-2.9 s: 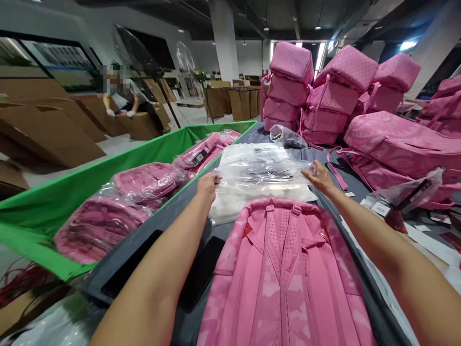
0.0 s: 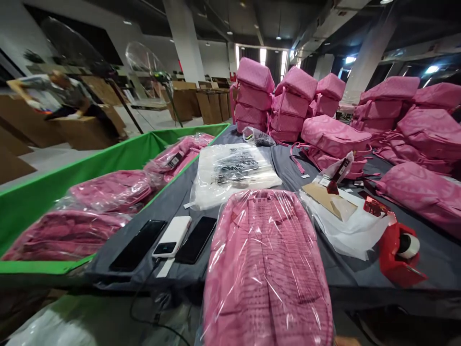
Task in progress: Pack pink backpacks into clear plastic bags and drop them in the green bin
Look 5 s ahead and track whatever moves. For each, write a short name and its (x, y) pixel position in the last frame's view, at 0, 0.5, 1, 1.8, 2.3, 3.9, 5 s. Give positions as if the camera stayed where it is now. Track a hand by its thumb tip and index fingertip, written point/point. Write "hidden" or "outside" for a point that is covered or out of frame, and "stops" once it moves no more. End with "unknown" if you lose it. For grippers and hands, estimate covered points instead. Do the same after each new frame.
clear plastic bag: (264, 220) (264, 225) (262, 230) (262, 230) (262, 230) (273, 230) (259, 238)
small white paper sheet: hidden (306, 272) (303, 277) (301, 295) (313, 293) hidden hidden

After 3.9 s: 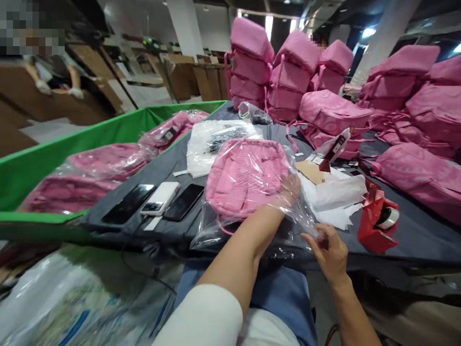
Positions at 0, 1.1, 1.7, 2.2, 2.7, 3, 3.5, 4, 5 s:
clear plastic bag: (251, 195) (242, 207) (249, 199) (245, 201) (245, 196) (247, 194) (244, 193) (242, 190) (240, 190)
right hand: (312, 233)/(314, 230) (322, 279)/(326, 285) (298, 243)/(304, 254) (314, 248)/(319, 242) (322, 233)/(319, 240) (312, 222)/(311, 226) (317, 222)/(315, 227) (315, 221)/(316, 227) (386, 237)/(393, 253)

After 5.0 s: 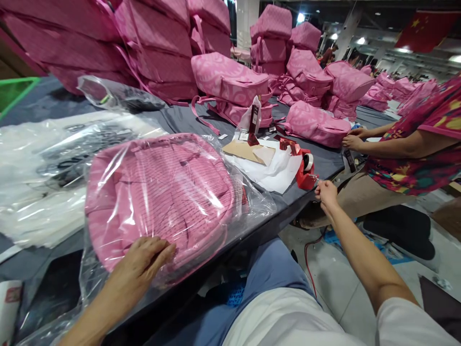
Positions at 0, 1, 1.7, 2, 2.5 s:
clear plastic bag: (167, 209) (182, 203) (189, 199) (170, 208) (168, 209)
left hand: (177, 251)/(170, 260) (174, 240)/(170, 258) (135, 259)/(134, 269) (134, 267)/(137, 271) (132, 269)/(133, 277)
right hand: (312, 173)/(318, 181) (211, 210)/(219, 202) (260, 187)/(267, 190) (314, 165)/(318, 173) (316, 171)/(318, 178)

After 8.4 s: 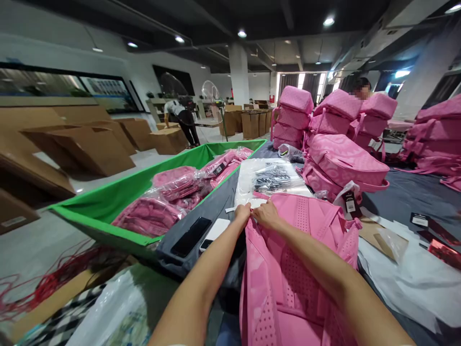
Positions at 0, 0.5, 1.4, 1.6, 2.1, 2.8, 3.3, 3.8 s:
pink camouflage backpack: (299, 274) (296, 264) (295, 280) (298, 274) (308, 280) (300, 281) stops
right hand: (252, 211)/(255, 216) (258, 204)/(254, 200) (357, 218)/(361, 227) (349, 209)/(355, 218) (346, 232)/(349, 232) (344, 198)/(352, 199) (318, 215)/(319, 211) (346, 251)/(346, 261)

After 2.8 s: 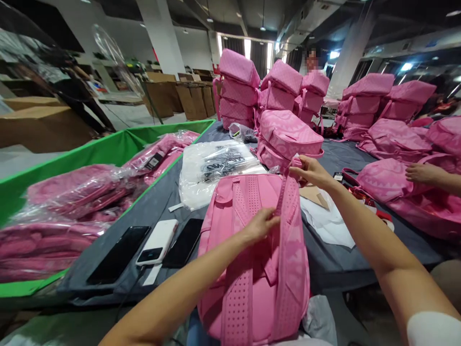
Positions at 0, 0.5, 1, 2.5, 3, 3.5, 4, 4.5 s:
pink camouflage backpack: (254, 255) (249, 260) (248, 260) (262, 277) (260, 253) (255, 238) (256, 232) (257, 243)
left hand: (283, 220)/(282, 224) (273, 237)/(271, 240) (268, 234)/(263, 227) (237, 198)/(238, 199) (257, 213)/(253, 200) (263, 226)/(261, 225) (263, 238)/(266, 230) (254, 253)/(260, 232)
right hand: (286, 170)/(294, 169) (269, 190)/(270, 186) (294, 215)/(294, 223) (257, 201)/(262, 198) (253, 190)/(259, 187) (253, 211)/(249, 201) (250, 271)/(249, 269) (248, 266)/(246, 266)

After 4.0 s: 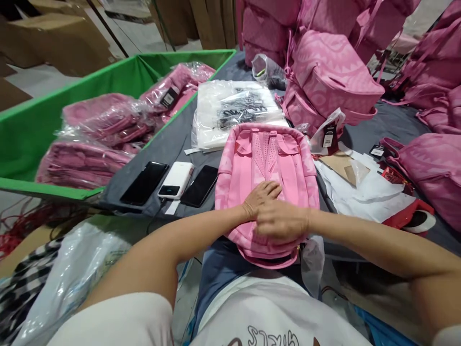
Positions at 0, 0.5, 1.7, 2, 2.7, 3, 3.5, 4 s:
pink camouflage backpack: (267, 192) (266, 201) (274, 205) stops
clear plastic bag: (238, 111) (238, 111) (231, 103) (218, 90) (235, 130) (229, 134) (222, 134) (226, 135)
left hand: (276, 200)/(281, 194) (265, 212)/(274, 194) (279, 173)/(272, 149) (267, 158)/(263, 150) (238, 169)/(235, 174) (237, 174)/(230, 177) (226, 171)/(227, 178) (232, 191)/(230, 175)
right hand: (261, 228)/(259, 226) (258, 222)/(257, 222) (237, 133)/(242, 134) (237, 88)/(241, 99) (252, 164)/(250, 163) (238, 181)/(241, 180) (240, 179)/(244, 182) (235, 143)/(235, 144)

